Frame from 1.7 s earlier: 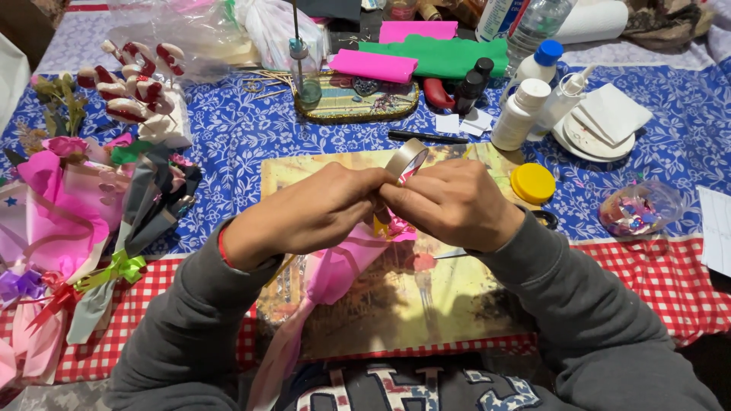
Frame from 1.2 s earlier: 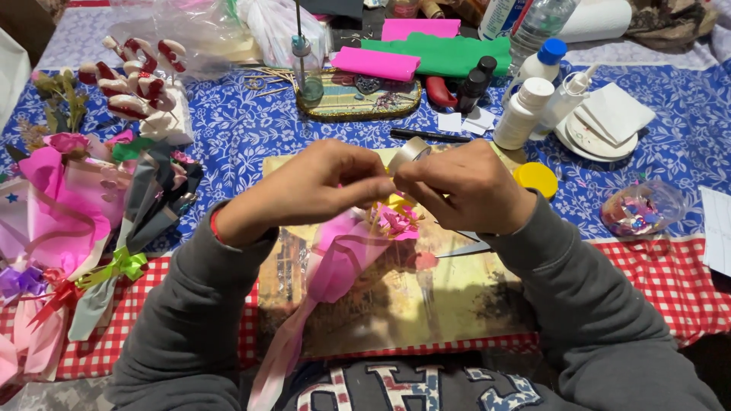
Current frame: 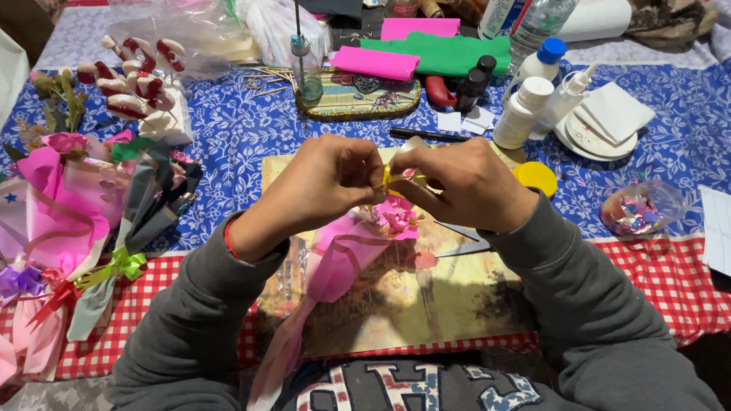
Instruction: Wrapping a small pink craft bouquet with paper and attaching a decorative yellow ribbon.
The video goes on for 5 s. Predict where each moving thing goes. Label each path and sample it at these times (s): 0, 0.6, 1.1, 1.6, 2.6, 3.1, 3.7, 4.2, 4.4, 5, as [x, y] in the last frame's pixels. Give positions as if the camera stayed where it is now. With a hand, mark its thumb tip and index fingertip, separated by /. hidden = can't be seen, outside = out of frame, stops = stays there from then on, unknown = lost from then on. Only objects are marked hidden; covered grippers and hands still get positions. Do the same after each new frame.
yellow ribbon bow: [387, 177] [383, 165] [384, 183] [391, 180] [417, 154] [418, 149] [407, 159] [398, 180] [404, 169] [408, 190]
left hand: [379, 194]/[371, 188] [364, 191]/[384, 183] [324, 104]/[330, 62] [386, 184]/[370, 182] [391, 188]/[381, 139] [388, 159]/[387, 175] [383, 148]/[365, 169] [389, 163]/[394, 179] [396, 185]/[407, 181] [397, 207]/[414, 187]
right hand: [394, 192]/[394, 172] [401, 186]/[400, 176] [404, 175]/[405, 168] [406, 180]/[409, 170] [437, 133]/[442, 136] [451, 124]/[449, 130] [462, 139]/[465, 147] [398, 231]/[396, 218] [400, 221]/[411, 212] [402, 202]/[395, 183]

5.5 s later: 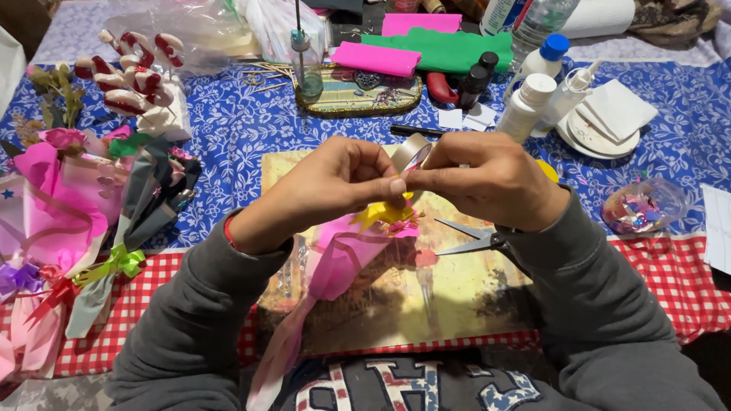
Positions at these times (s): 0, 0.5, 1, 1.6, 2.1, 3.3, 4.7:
yellow ribbon bow: [388, 210] [398, 151] [400, 198] [420, 129] [418, 136] [394, 184] [392, 255]
left hand: [400, 186]/[398, 191] [382, 173]/[399, 162] [392, 151]/[390, 137] [373, 196]/[353, 200] [347, 185]/[335, 187] [408, 189]/[412, 186] [387, 252]/[372, 237]
right hand: [433, 180]/[406, 179] [417, 178]/[417, 161] [415, 182]/[414, 167] [464, 111]/[465, 109] [471, 117]/[479, 112] [449, 133]/[448, 135] [407, 273]/[372, 257]

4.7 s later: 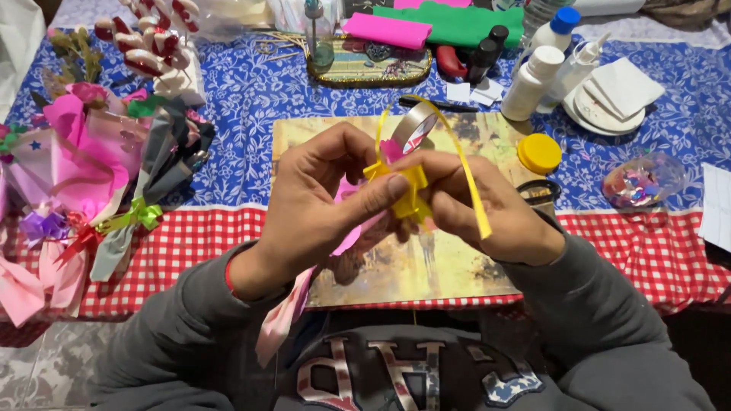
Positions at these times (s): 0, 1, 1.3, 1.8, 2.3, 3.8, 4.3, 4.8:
yellow ribbon bow: [403, 190] [321, 258] [320, 256] [323, 258] [331, 254] [316, 258] [321, 252] [325, 250]
small pink paper-wrapped bouquet: [348, 228] [348, 228] [348, 228] [347, 218] [351, 213] stops
left hand: [398, 186]/[384, 174] [307, 243]/[306, 232] [287, 232]/[286, 226] [311, 254]/[314, 247] [316, 254]/[325, 237] [292, 254]/[294, 251] [294, 264]/[294, 267] [298, 271]/[316, 243]
right hand: [417, 204]/[383, 193] [330, 262]/[329, 285] [332, 262]/[329, 284] [331, 261]/[325, 285] [343, 262]/[332, 284] [325, 266]/[314, 269] [331, 257]/[319, 256] [333, 257]/[322, 258]

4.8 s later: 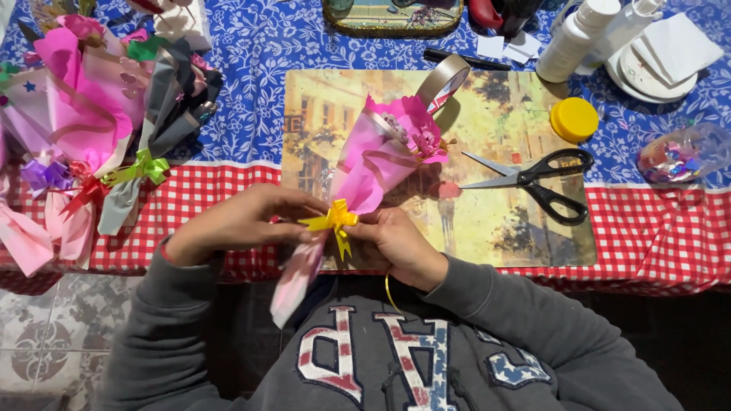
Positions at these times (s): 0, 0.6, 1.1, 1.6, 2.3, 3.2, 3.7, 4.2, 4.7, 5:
yellow ribbon bow: [337, 217] [336, 220] [336, 217] [360, 225] [358, 224] [338, 215] [367, 278] [373, 229] [348, 212] [346, 204]
small pink paper-wrapped bouquet: [364, 177] [364, 178] [365, 174] [379, 179] [373, 178] [369, 172] [450, 257] [436, 222] [406, 165] [393, 150]
left hand: [309, 239]/[328, 209] [326, 220]/[327, 223] [324, 210]/[318, 220] [349, 218]/[342, 223] [359, 239]/[347, 226] [341, 225]/[343, 219] [359, 285]/[370, 269] [366, 234]/[373, 220] [354, 222]/[363, 201] [347, 216]/[348, 197]
right hand: [346, 225]/[333, 224] [342, 228]/[331, 226] [345, 224]/[342, 231] [374, 229]/[366, 225] [369, 232]/[362, 227] [378, 224]/[372, 234] [414, 217]/[402, 211] [436, 199]/[408, 200] [427, 278]/[399, 265] [432, 239]/[424, 223]

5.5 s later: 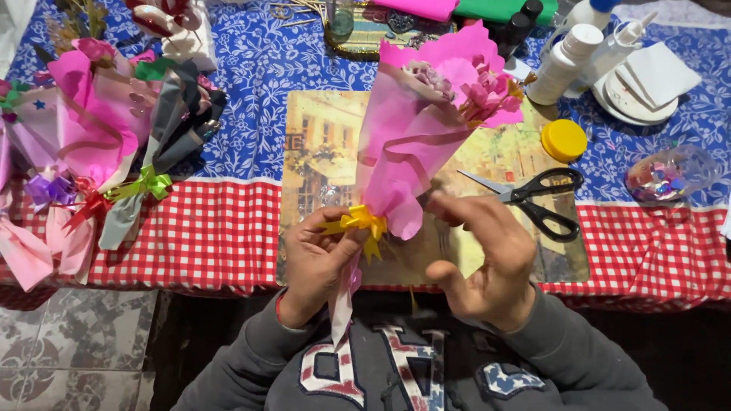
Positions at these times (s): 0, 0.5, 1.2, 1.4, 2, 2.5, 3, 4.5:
yellow ribbon bow: [363, 221] [370, 229] [373, 228] [366, 223] [384, 245] [387, 250] [409, 275] [405, 240]
small pink paper-wrapped bouquet: [400, 171] [408, 175] [412, 176] [405, 171] [446, 202] [452, 208] [487, 255] [455, 234]
left hand: [359, 235]/[354, 212] [366, 240]/[363, 220] [366, 239]/[365, 218] [361, 235]/[358, 213] [381, 255]/[378, 242] [380, 258]/[382, 250] [396, 283]/[401, 270] [400, 247]/[402, 238]
right hand: [416, 255]/[432, 205] [428, 195]/[440, 196] [432, 175]/[448, 176] [474, 220]/[470, 195] [402, 267]/[397, 264] [432, 307]/[435, 309] [411, 210]/[410, 212] [383, 172]/[378, 171]

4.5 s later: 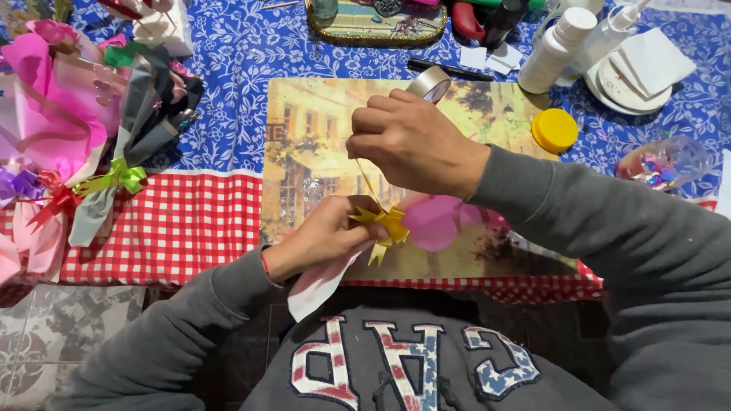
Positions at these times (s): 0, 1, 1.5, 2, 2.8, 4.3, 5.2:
yellow ribbon bow: [387, 226] [374, 213] [364, 197] [369, 201] [378, 216] [389, 216] [376, 220]
small pink paper-wrapped bouquet: [440, 219] [424, 182] [404, 169] [407, 174] [421, 186] [429, 186] [423, 158]
left hand: [383, 232]/[386, 223] [361, 193]/[375, 219] [350, 187]/[370, 202] [352, 193]/[370, 205] [361, 195]/[376, 213] [376, 196]/[369, 212] [373, 218]/[376, 211]
right hand: [363, 154]/[358, 154] [410, 259]/[394, 243] [383, 226]/[369, 215] [372, 230]/[359, 216] [405, 242]/[400, 240] [358, 329]/[350, 314] [369, 213]/[360, 211]

